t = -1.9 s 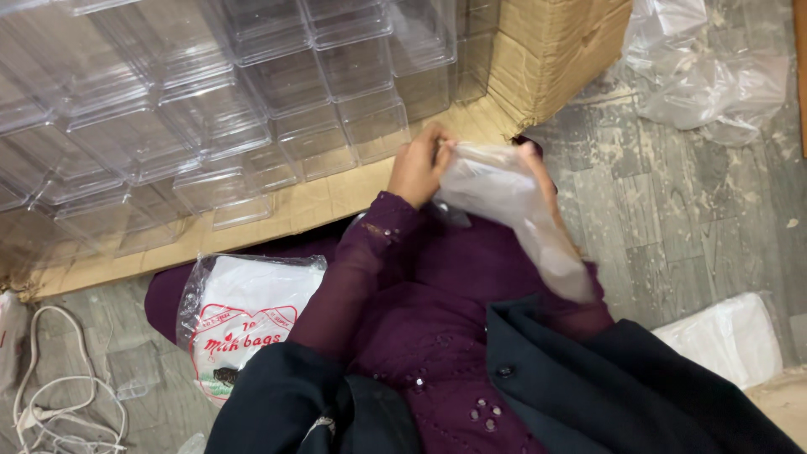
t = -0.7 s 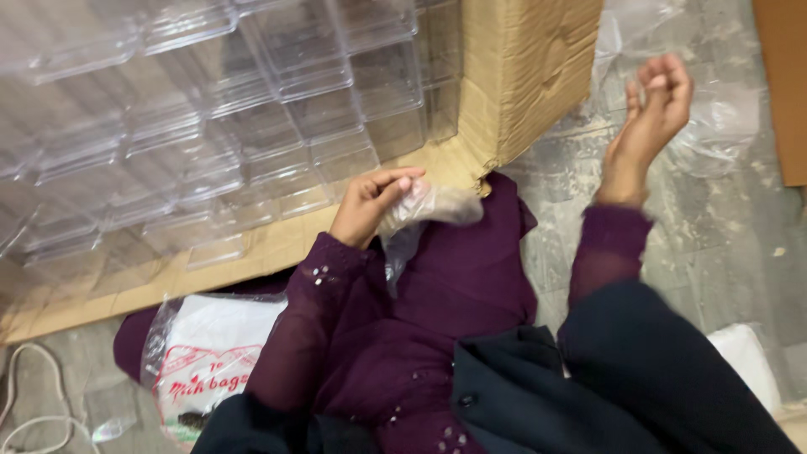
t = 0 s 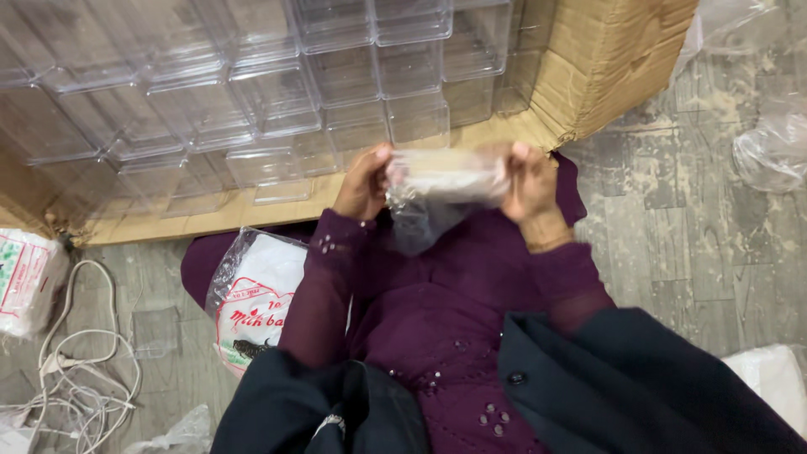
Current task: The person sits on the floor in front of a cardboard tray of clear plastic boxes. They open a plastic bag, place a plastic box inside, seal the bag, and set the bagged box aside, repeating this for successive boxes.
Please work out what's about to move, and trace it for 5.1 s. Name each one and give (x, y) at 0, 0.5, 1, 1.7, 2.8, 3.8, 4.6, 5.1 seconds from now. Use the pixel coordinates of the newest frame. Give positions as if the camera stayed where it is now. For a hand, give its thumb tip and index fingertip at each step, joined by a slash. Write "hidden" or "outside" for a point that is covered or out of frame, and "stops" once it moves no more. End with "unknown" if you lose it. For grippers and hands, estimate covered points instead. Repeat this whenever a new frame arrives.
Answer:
clear plastic bag: (441, 192) (434, 169) (460, 211) (622, 186) (682, 88) stops
clear plastic box: (419, 122) (417, 138) (457, 197) (625, 192) (685, 85) stops
clear plastic box: hidden (412, 45) (412, 45) (412, 45) (338, 161) (268, 170) (320, 175) (412, 156)
clear plastic box: hidden hidden (421, 138) (422, 154) (421, 131) (418, 130) (418, 130) (477, 130)
left hand: (392, 150)/(399, 161) (385, 128)/(383, 110) (416, 178)/(418, 175) (425, 182)/(410, 143) (346, 186)/(323, 154) (289, 168)/(253, 136) (328, 191)/(288, 154) (405, 176)/(372, 138)
right hand: (512, 150)/(501, 165) (458, 120)/(436, 102) (492, 183)/(487, 170) (666, 197)/(658, 192) (436, 136)/(434, 96) (492, 119)/(511, 91) (420, 83)/(432, 36) (486, 141)/(493, 99)

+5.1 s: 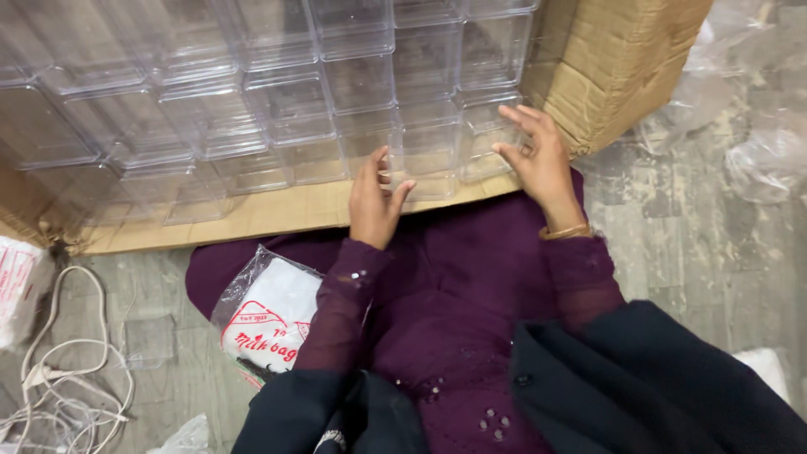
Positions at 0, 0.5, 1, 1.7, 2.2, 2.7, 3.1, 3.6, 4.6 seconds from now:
clear plastic box: (426, 164) (436, 153) stops
clear plastic box: hidden hidden (354, 17) (357, 11) (359, 7) (298, 142) (244, 179) (240, 184) (240, 184)
clear plastic box: hidden hidden hidden hidden outside (364, 76) (325, 184) stops
clear plastic box: hidden hidden hidden hidden hidden (485, 5) (386, 142) (502, 104) (545, 111)
clear plastic box: hidden hidden hidden hidden hidden (417, 31) (353, 103) (353, 103) (368, 145)
left hand: (414, 181)/(382, 143) (431, 175)/(394, 124) (348, 65)/(357, 55) (357, 52)/(346, 52) (351, 19)/(341, 26) (306, 166)/(269, 139) (266, 202)/(218, 174) (256, 187)/(219, 153) (357, 139)/(389, 111)
right hand: (497, 149)/(507, 108) (508, 134)/(511, 98) unknown

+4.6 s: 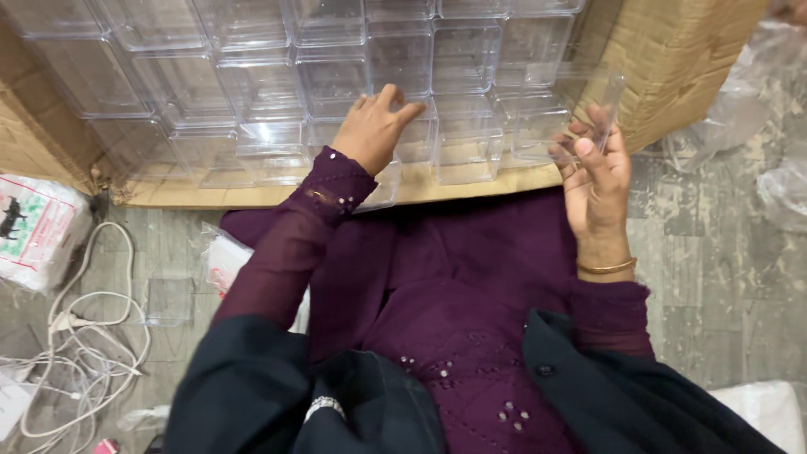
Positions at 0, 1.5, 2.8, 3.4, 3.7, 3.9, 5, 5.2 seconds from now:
printed milk bags packet: (240, 277) (294, 277) (309, 310) (309, 316) (310, 316) (294, 331) (261, 299) (261, 299)
clear plastic box: (577, 111) (537, 129) stops
left hand: (388, 127)/(422, 102) (303, 262)/(289, 273) (312, 263)/(294, 215) (290, 271)/(280, 246) (286, 269)/(277, 249) (266, 272)/(252, 247) (329, 217)/(330, 194) (334, 203)/(334, 197)
right hand: (578, 146)/(591, 111) (419, 191)/(416, 177) (363, 253)/(367, 233) (362, 264)/(365, 248) (366, 263)/(371, 253) (374, 244)/(375, 236) (358, 235)/(358, 226) (370, 228)/(372, 223)

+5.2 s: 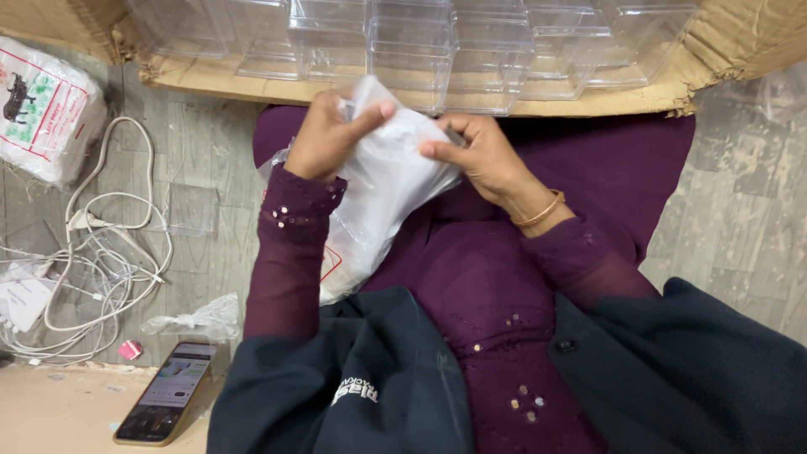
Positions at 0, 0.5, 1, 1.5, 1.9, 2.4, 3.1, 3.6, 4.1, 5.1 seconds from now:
bunch of white plastic bags: (385, 170) (418, 173) (410, 183) (331, 155) (378, 153) (396, 139) (286, 183) (296, 154) (430, 169) (419, 164)
clear plastic bag: hidden hidden (450, 167) (479, 155) (511, 163) (513, 211) outside hidden hidden hidden
clear plastic box: (488, 76) (488, 76) (488, 76) (483, 80) (516, 151) (508, 228) outside hidden hidden hidden
clear plastic box: (559, 63) (559, 63) (559, 63) (559, 63) (559, 63) (559, 63) (559, 63) (559, 63) (559, 63) (503, 73)
left hand: (391, 112)/(388, 106) (426, 98)/(423, 93) (419, 95)/(416, 120) (447, 86)/(450, 51) (473, 105)/(474, 96) (533, 99)/(527, 93) (337, 122)/(312, 51) (418, 90)/(420, 36) (437, 80)/(449, 91) (437, 52)/(420, 50)
right hand: (425, 148)/(426, 143) (464, 130)/(462, 120) (523, 124)/(507, 153) (542, 82)/(523, 48) (566, 109)/(559, 98) (586, 197)/(556, 151) outside (691, 94)/(705, 73) (465, 145)/(463, 131) (530, 63)/(522, 46)

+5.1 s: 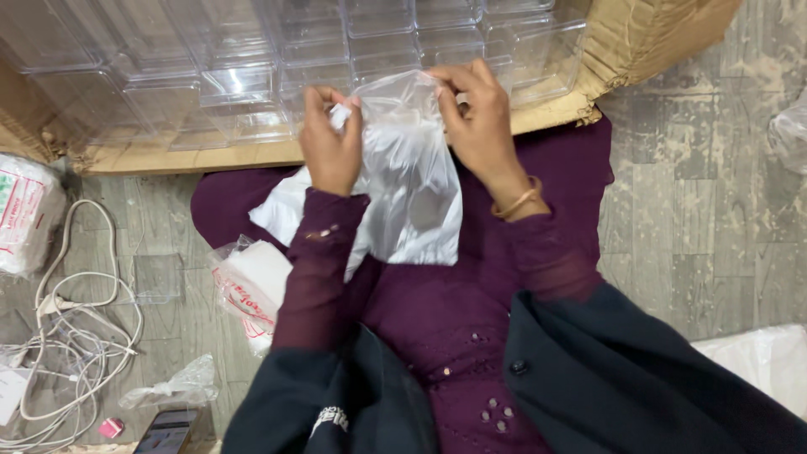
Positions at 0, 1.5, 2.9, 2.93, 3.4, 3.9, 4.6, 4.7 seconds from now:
bunch of white plastic bags: (359, 202) (422, 195) (454, 203) (454, 202) (445, 198) (452, 181) (475, 169) (478, 188)
clear plastic bag: (410, 164) (650, 184) hidden hidden hidden hidden hidden hidden
clear plastic bag: hidden hidden hidden hidden (472, 180) (466, 175) (493, 157) (500, 182)
clear plastic box: (422, 107) (645, 187) hidden hidden hidden hidden hidden hidden
clear plastic box: (478, 80) (478, 80) (478, 80) (478, 80) (478, 80) (478, 80) (499, 130) (509, 163)
left hand: (355, 99)/(340, 100) (442, 126)/(448, 115) (460, 129)/(459, 140) (458, 128)/(459, 143) (460, 120)/(454, 131) (422, 95)/(424, 112) (448, 101)/(457, 94) (449, 113)/(457, 110)
right hand: (443, 96)/(431, 82) (709, 170)/(683, 165) (518, 116)/(512, 112) (524, 108)/(516, 107) (507, 102)/(500, 105) (520, 97)/(510, 128) (548, 109)/(544, 98) (537, 124)/(531, 113)

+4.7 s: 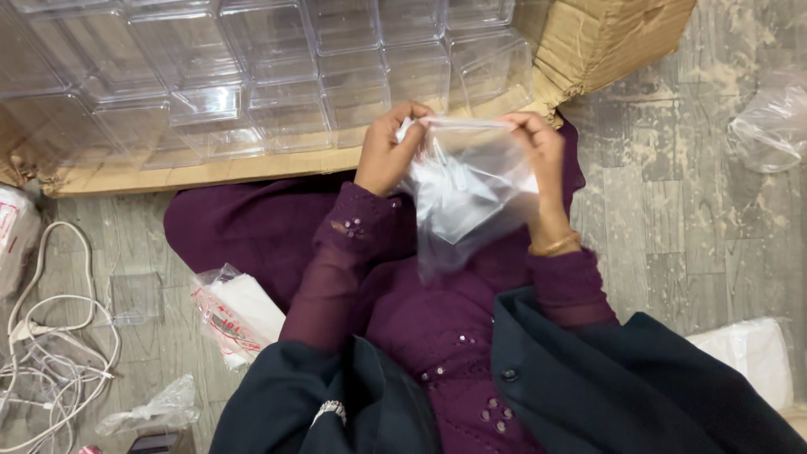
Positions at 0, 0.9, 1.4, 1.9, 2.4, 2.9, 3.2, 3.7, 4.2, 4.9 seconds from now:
bunch of white plastic bags: (451, 195) (432, 159) (446, 153) (456, 157) (451, 167) (461, 177) (473, 144) (476, 189) (467, 186) (443, 175)
clear plastic bag: (473, 189) (609, 167) (648, 77) stops
clear plastic bag: hidden hidden hidden hidden (478, 148) (503, 141) (500, 110) (508, 191) (513, 174) (617, 157)
clear plastic box: (479, 170) (609, 167) (648, 77) stops
clear plastic box: (496, 73) (496, 73) (496, 73) (496, 73) (496, 73) (496, 73) (490, 63) (515, 164) (520, 173) (619, 158)
left hand: (419, 124)/(427, 121) (424, 101)/(432, 98) (437, 96)/(461, 110) (456, 103)/(443, 110) (455, 95)/(463, 90) (458, 85)/(448, 92) (450, 73)/(442, 59) (474, 116)/(478, 117) (468, 109)/(466, 104) (427, 95)/(436, 108)
right hand: (506, 132)/(499, 122) (655, 148)/(646, 150) (524, 130)/(527, 90) (496, 113)/(494, 107) (562, 92)/(544, 104) (571, 63)/(568, 66) (537, 49)/(535, 37) (549, 127)/(544, 125) (541, 121)/(530, 112) (673, 155)/(662, 153)

